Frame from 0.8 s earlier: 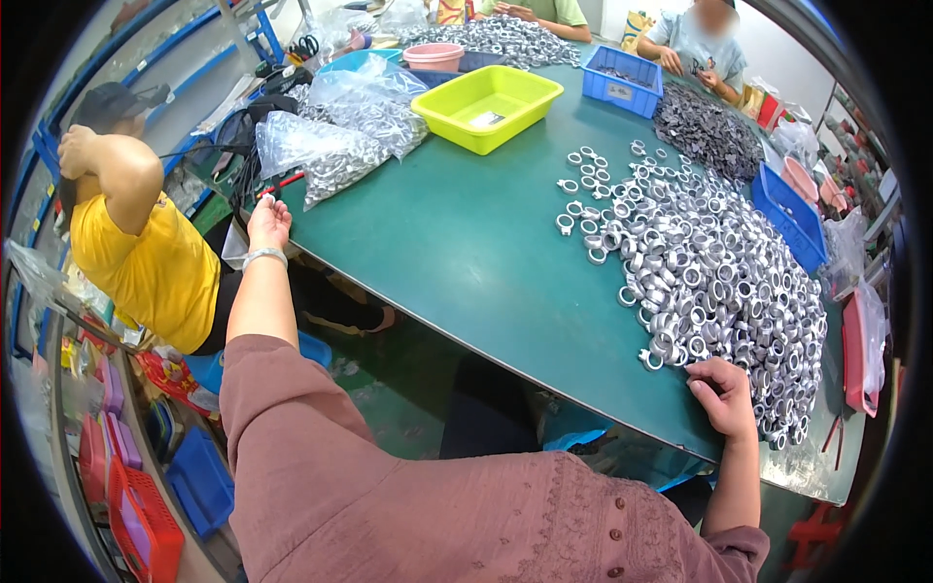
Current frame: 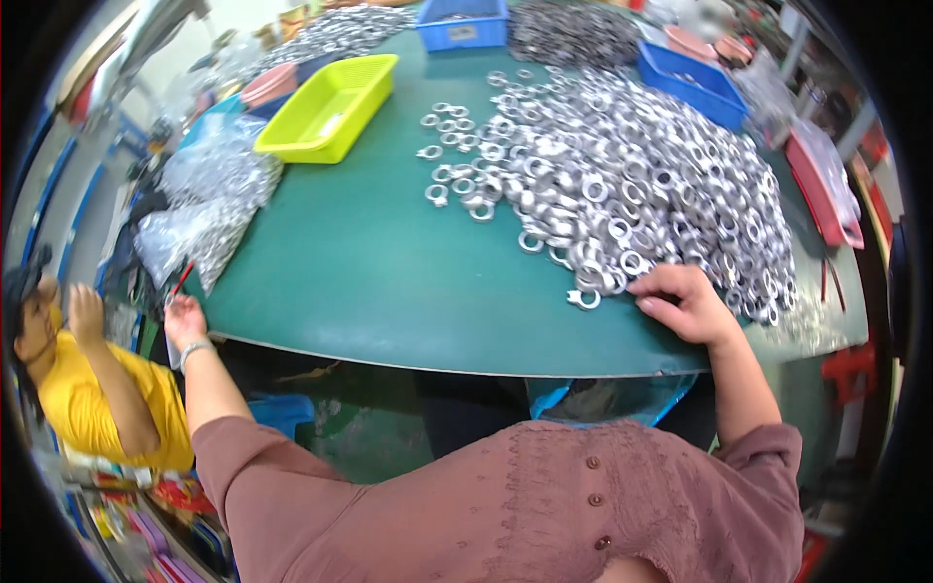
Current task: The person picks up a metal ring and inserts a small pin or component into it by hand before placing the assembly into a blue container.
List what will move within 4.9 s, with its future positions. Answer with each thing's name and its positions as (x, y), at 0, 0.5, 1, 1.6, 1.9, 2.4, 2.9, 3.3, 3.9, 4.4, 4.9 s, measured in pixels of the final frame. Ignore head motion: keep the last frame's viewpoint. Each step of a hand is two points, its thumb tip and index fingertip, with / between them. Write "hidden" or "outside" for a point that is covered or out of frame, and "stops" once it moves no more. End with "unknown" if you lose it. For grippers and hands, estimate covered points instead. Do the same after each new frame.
left hand: (169, 302)/(172, 296) (171, 296)/(173, 285) (167, 298)/(173, 290) (174, 286)/(176, 290) (173, 287)/(181, 284) (175, 284)/(187, 277) (174, 282)/(187, 276) (184, 275)/(193, 269) (181, 281)/(192, 273) (181, 282)/(191, 274) (174, 292)/(185, 284)

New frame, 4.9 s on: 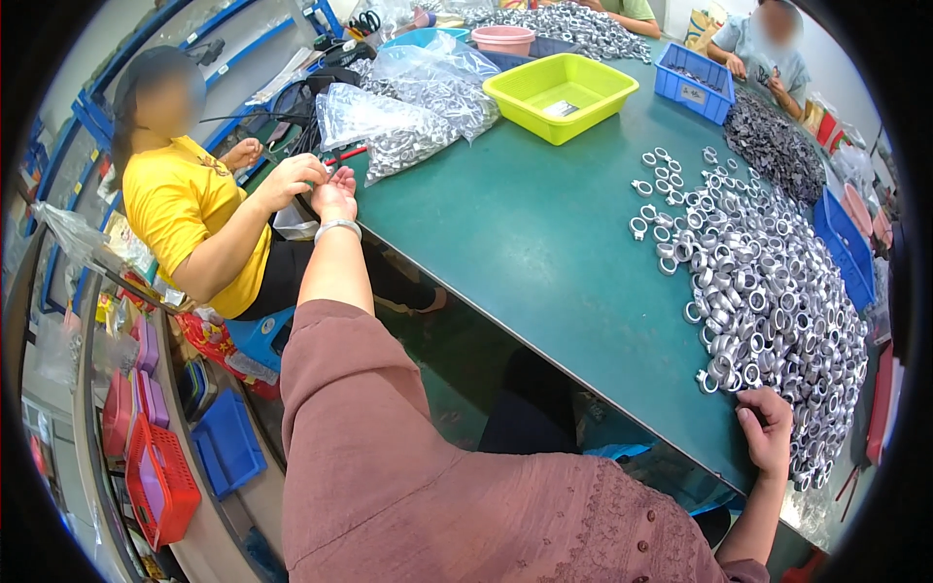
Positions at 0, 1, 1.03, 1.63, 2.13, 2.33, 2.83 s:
silver metal ring clamp: hidden (717, 263) (729, 271) (778, 297) (765, 306) stops
left hand: (317, 168)/(331, 166) (728, 213)/(752, 239) (746, 228)/(767, 253) (769, 263)/(791, 297) (765, 293)/(777, 299) (763, 288)/(777, 289) (761, 284)/(773, 286)
right hand: (744, 413)/(744, 401) (768, 381)/(777, 358) (770, 369)/(784, 343) (769, 312)/(788, 300) (765, 322)/(779, 311) (768, 321)/(780, 313) (761, 326)/(773, 315)

